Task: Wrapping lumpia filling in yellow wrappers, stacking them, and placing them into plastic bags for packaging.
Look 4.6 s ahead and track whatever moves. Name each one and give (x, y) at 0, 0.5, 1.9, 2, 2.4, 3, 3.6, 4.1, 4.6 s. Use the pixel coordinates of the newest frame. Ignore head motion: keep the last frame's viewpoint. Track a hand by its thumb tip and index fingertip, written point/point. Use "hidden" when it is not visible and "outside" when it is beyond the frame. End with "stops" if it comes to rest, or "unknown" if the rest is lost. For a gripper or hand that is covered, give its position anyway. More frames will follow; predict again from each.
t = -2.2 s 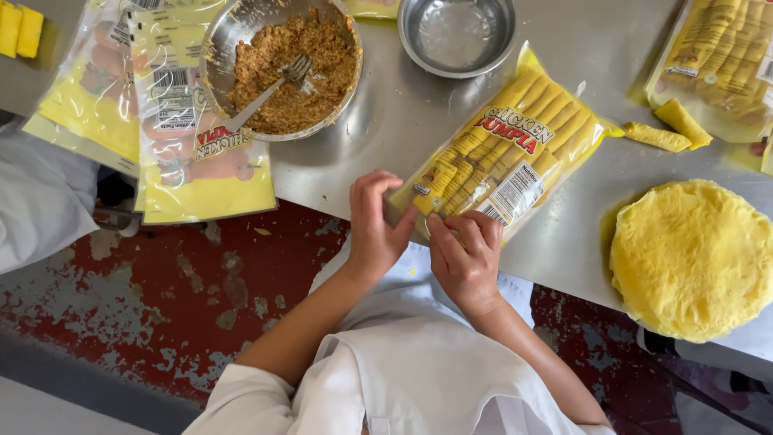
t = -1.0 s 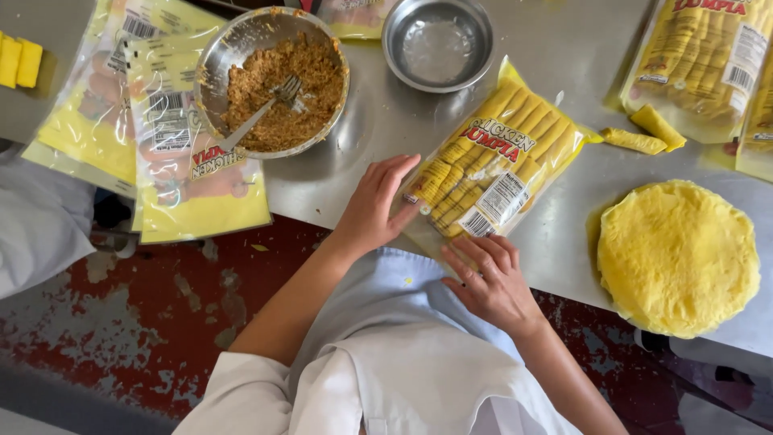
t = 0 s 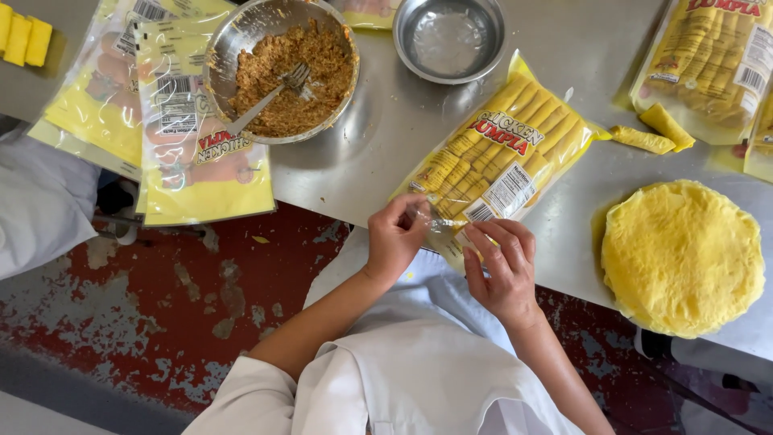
filled bag of chicken lumpia: (498, 155) (495, 153) (527, 145) (529, 146) (532, 146) (516, 146) stops
left hand: (425, 207)/(426, 199) (416, 212)/(421, 207) (467, 163)/(471, 157) (470, 160)/(470, 157) (474, 160)/(480, 145) (429, 230)/(437, 220) (433, 197)/(472, 159) (419, 210)/(429, 202) (429, 198)/(430, 195)
right hand: (466, 247)/(466, 228) (470, 238)/(470, 221) (468, 208)/(466, 211) (471, 207)/(470, 209) (475, 213)/(478, 200) (457, 228)/(455, 224) (455, 219)/(453, 217) (455, 226)/(451, 225) (452, 227)/(446, 228)

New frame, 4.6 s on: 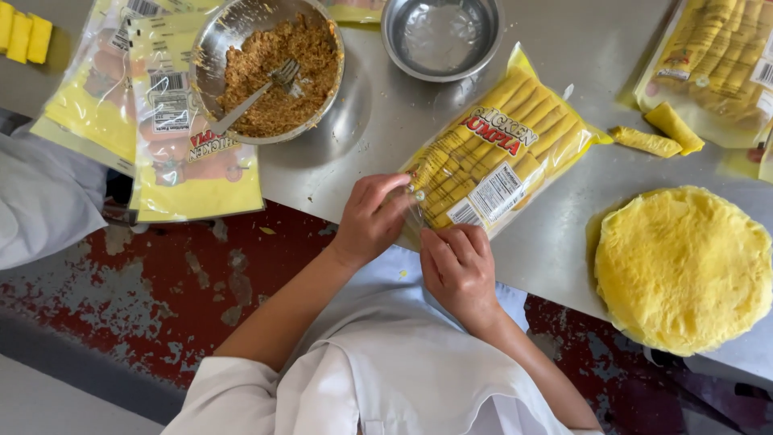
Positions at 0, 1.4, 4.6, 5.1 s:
filled bag of chicken lumpia: (500, 150) (487, 155) outside outside
left hand: (414, 203)/(413, 200) (401, 201)/(388, 155) outside (8, 8)/(33, 20)
right hand: (431, 235)/(425, 237) (450, 263)/(438, 254) (540, 212)/(565, 191) (208, 4)/outside

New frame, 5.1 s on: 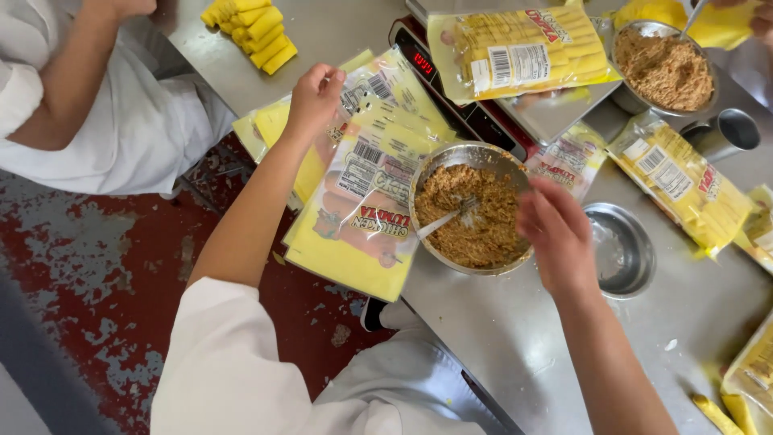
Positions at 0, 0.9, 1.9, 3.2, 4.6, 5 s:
filled bag of chicken lumpia: (519, 53) (495, 76) (704, 311) outside outside outside
left hand: (339, 73)/(343, 85) (500, 85)/(522, 110) outside/(735, 288) outside outside outside
right hand: (541, 198)/(530, 184) (603, 93)/(591, 109) (712, 387)/(693, 392) outside outside outside

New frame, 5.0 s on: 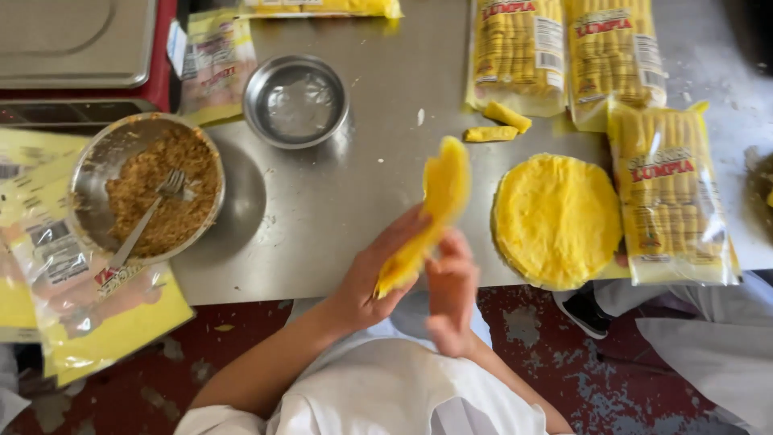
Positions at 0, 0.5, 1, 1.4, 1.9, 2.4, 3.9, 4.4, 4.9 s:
thin bunch of yellow wrappers: (425, 215) (419, 250) (354, 246) (391, 265) (345, 248) (347, 242) (371, 252) (358, 255) (349, 255)
thin bunch of yellow wrappers: (432, 211) (444, 226) (570, 210) stops
left hand: (419, 275)/(428, 218) (410, 274)/(408, 257) (346, 239)/(356, 230) (350, 249)/(367, 234) (384, 261)/(380, 250) (382, 267)/(384, 258) (393, 289)/(399, 282) (392, 266)/(386, 249) (376, 265)/(377, 258)
right hand: (422, 331)/(432, 262) (499, 255)/(442, 223) (616, 232)/(661, 208) (454, 258)/(417, 254) (403, 267)/(405, 246) (401, 262)/(398, 253) (419, 244)/(421, 234) (410, 264)/(410, 256) (385, 283)/(384, 268)

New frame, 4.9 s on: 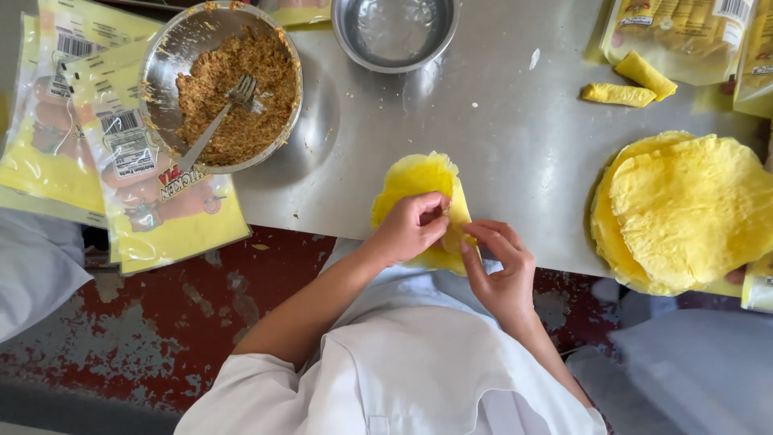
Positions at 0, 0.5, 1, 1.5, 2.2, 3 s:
thin bunch of yellow wrappers: (423, 205) (463, 171) (450, 194) (452, 202) (459, 203) (467, 209)
left hand: (446, 221)/(449, 215) (449, 242)/(475, 233) (494, 257)/(491, 221) (475, 231)/(482, 217) (488, 235)/(494, 227) (455, 237)/(468, 229)
right hand: (463, 245)/(465, 229) (511, 239)/(476, 210) (475, 252)/(497, 223) (480, 247)/(493, 225) (503, 240)/(510, 227) (507, 270)/(507, 258)

